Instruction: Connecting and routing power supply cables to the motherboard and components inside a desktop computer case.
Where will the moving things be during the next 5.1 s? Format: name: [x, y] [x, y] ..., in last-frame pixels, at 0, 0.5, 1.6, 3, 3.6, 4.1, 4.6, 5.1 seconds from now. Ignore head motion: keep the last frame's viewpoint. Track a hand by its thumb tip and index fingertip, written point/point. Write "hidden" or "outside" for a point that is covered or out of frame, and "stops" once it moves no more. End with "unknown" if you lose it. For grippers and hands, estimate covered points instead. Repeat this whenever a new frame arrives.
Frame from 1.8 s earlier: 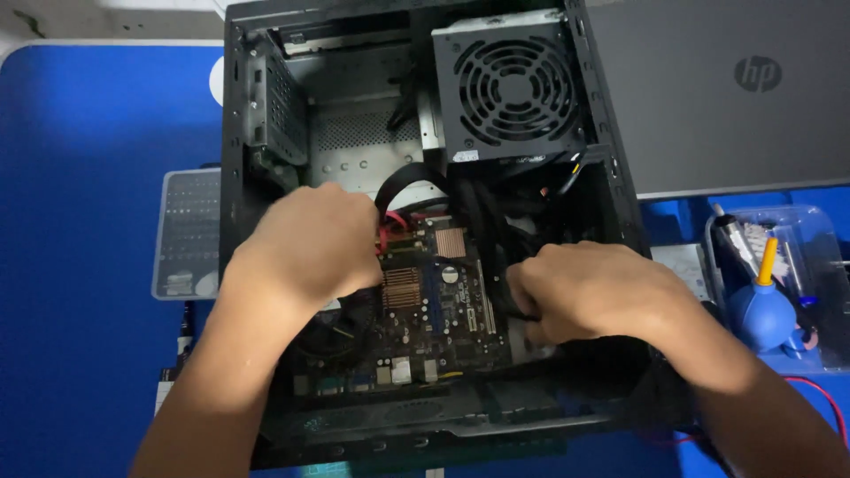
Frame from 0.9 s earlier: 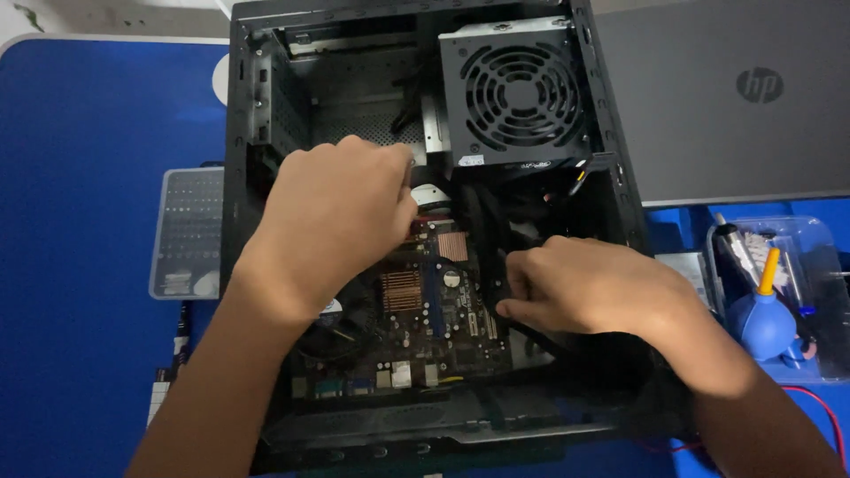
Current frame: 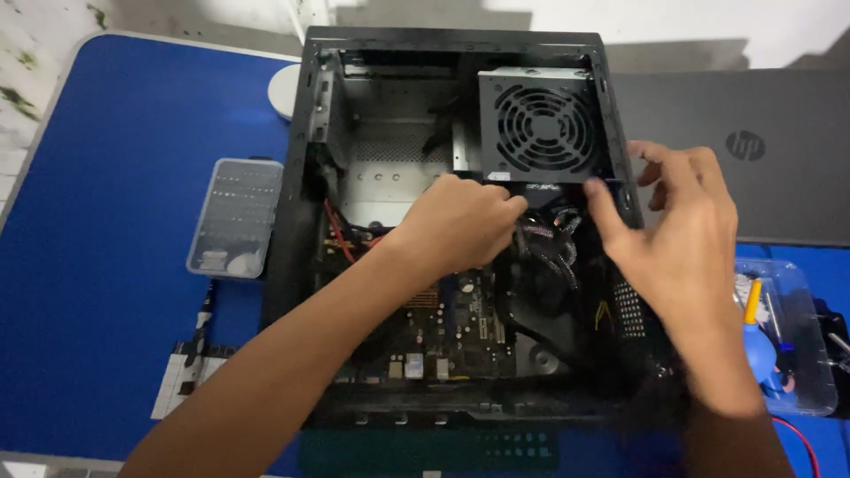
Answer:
black power supply cable bundle: [542, 250] [550, 251] [538, 251] [540, 245] [544, 241] [556, 247] [559, 248] [568, 255]
left hand: [512, 222]/[496, 223] [545, 253]/[540, 214] [493, 254]/[475, 245] [524, 228]/[485, 242] [510, 236]/[488, 227] [529, 269]/[512, 251] [490, 265]/[525, 245] [539, 278]/[533, 228]
right hand: [597, 186]/[627, 149] [579, 242]/[582, 236] [550, 271]/[557, 254] [562, 250]/[547, 225] [575, 226]/[565, 202] [617, 200]/[608, 186] [617, 199]/[610, 188] [641, 191]/[630, 181]

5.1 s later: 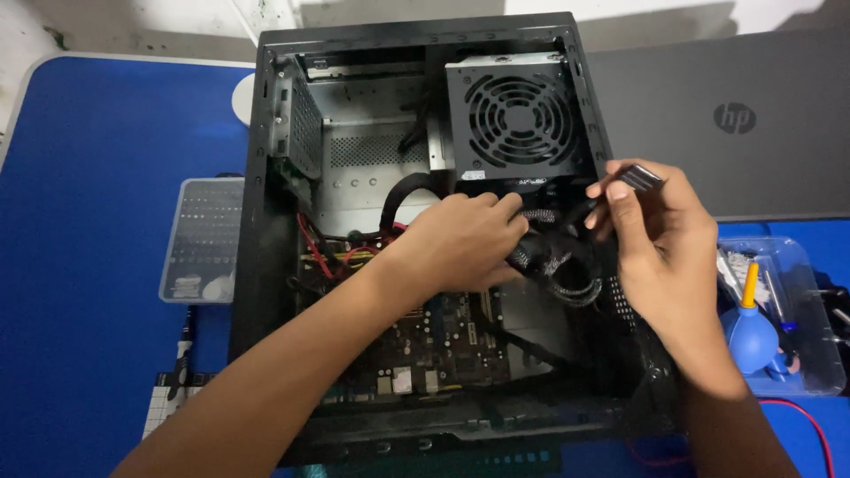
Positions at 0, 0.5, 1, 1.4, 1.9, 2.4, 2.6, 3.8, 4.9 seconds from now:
black power supply cable bundle: [551, 255] [545, 264] [540, 252] [555, 252] [547, 250] [546, 254] [546, 251] [543, 255] [529, 250]
left hand: [525, 279]/[515, 226] [527, 305]/[540, 236] [582, 310]/[592, 327] [553, 304]/[542, 282] [538, 227]/[517, 217] [581, 239]/[548, 231] [586, 246]/[545, 229] [583, 249]/[527, 232] [523, 222]/[520, 209]
right hand: [620, 185]/[608, 174] [593, 197]/[582, 184] [589, 197]/[576, 187] [594, 198]/[582, 185] [593, 231]/[571, 187] [581, 219]/[564, 215] [582, 218]/[562, 214] [571, 236]/[558, 218] [548, 262]/[547, 249]

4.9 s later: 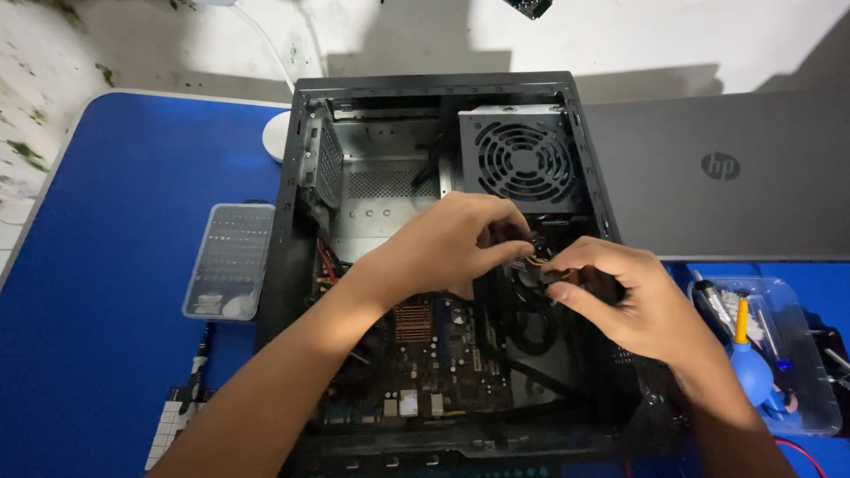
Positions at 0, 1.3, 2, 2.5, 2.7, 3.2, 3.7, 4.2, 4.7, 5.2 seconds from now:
left hand: [529, 253]/[526, 242] [522, 269]/[519, 247] [539, 280]/[528, 249] [542, 272]/[538, 263] [549, 277]/[550, 268] [552, 284]/[562, 270] [513, 283]/[518, 268] [516, 306]/[534, 287] [493, 329]/[501, 325] [483, 328]/[491, 333]
right hand: [552, 290]/[550, 278] [552, 289]/[546, 271] [551, 278]/[545, 262] [550, 288]/[561, 269] stops

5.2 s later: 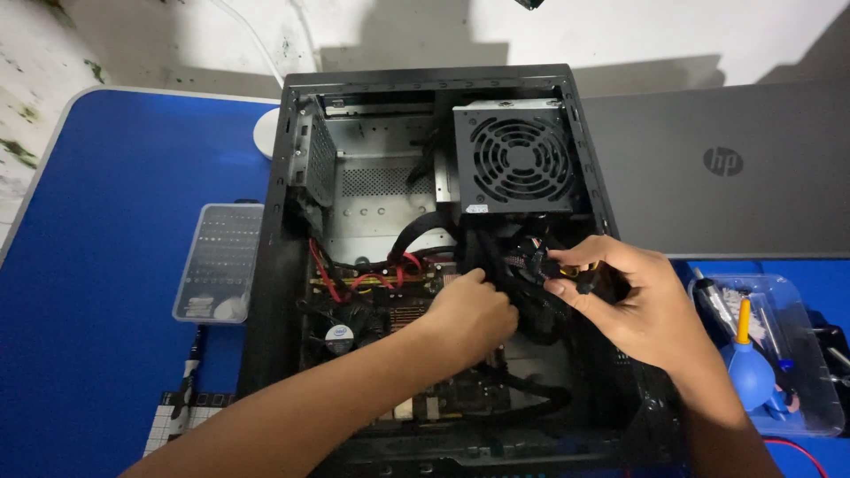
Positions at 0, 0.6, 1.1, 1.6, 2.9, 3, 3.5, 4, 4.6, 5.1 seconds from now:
black power supply cable bundle: [531, 276] [535, 277] [533, 275] [536, 274] [532, 269] [532, 269] [533, 274] [537, 277] [549, 290] [545, 283]
left hand: [479, 328]/[487, 333] [499, 302]/[504, 308] [503, 276]/[496, 292] [519, 243]/[510, 256] [505, 271]/[492, 271] [500, 273]/[495, 266] [500, 276]/[497, 266] [499, 272]/[495, 265] [556, 296]/[585, 269] [563, 269]/[585, 246]
right hand: [553, 287]/[563, 275] [544, 302]/[540, 274] [544, 298]/[546, 277] [541, 293]/[544, 272] [529, 317]/[524, 297] [529, 313]/[524, 290] [544, 301]/[541, 278] [559, 313]/[588, 309] [559, 296]/[564, 287] [582, 277]/[602, 252]

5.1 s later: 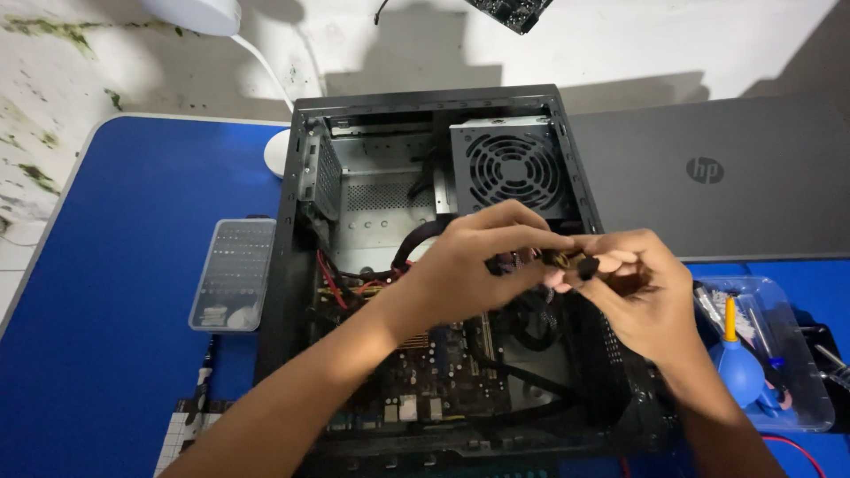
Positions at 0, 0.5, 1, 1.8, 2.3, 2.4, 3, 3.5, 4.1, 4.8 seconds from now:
left hand: [552, 267]/[570, 244] [579, 286]/[578, 272] [568, 287]/[574, 262] [551, 288]/[545, 273] [505, 308]/[519, 282] [507, 314]/[510, 292] [504, 288]/[519, 281] [512, 316]/[510, 281] [525, 313]/[510, 284] [506, 311]/[513, 277]
right hand: [572, 277]/[588, 253] [592, 266]/[624, 239] [581, 276]/[582, 247] [564, 282]/[578, 268] [551, 304]/[529, 292] [546, 305]/[530, 292] [532, 325]/[524, 315] [525, 339]/[527, 330] [531, 336]/[521, 326] [518, 344]/[531, 355]

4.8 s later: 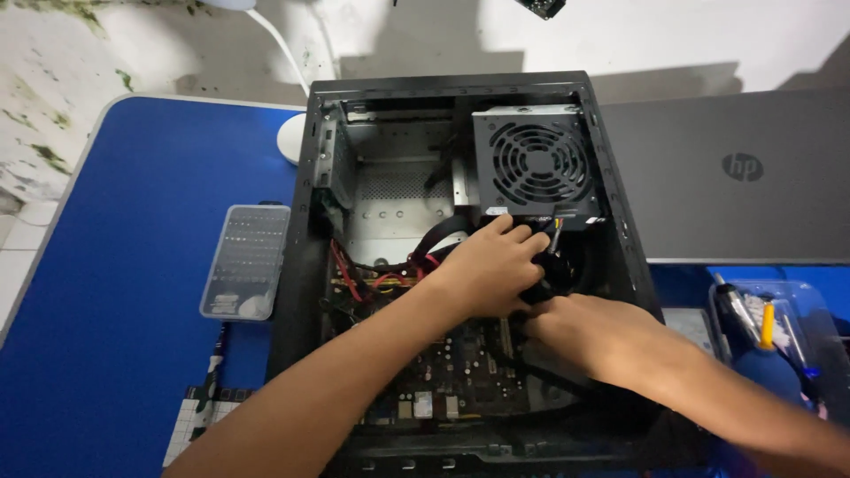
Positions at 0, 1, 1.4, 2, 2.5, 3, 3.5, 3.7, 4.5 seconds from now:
left hand: [524, 308]/[533, 274] [520, 278]/[522, 277] [524, 283]/[524, 276] [525, 272]/[525, 274] [523, 268]/[522, 274] [520, 279]/[528, 281] [521, 295]/[521, 279] [530, 297]/[525, 277] [516, 292]/[528, 273]
right hand: [538, 344]/[552, 355] [546, 322]/[553, 338] [543, 332]/[548, 341] [535, 335]/[542, 341] [534, 337]/[540, 339] [529, 338]/[543, 340] [530, 302]/[558, 323] [538, 298]/[555, 291] [550, 297]/[555, 294]

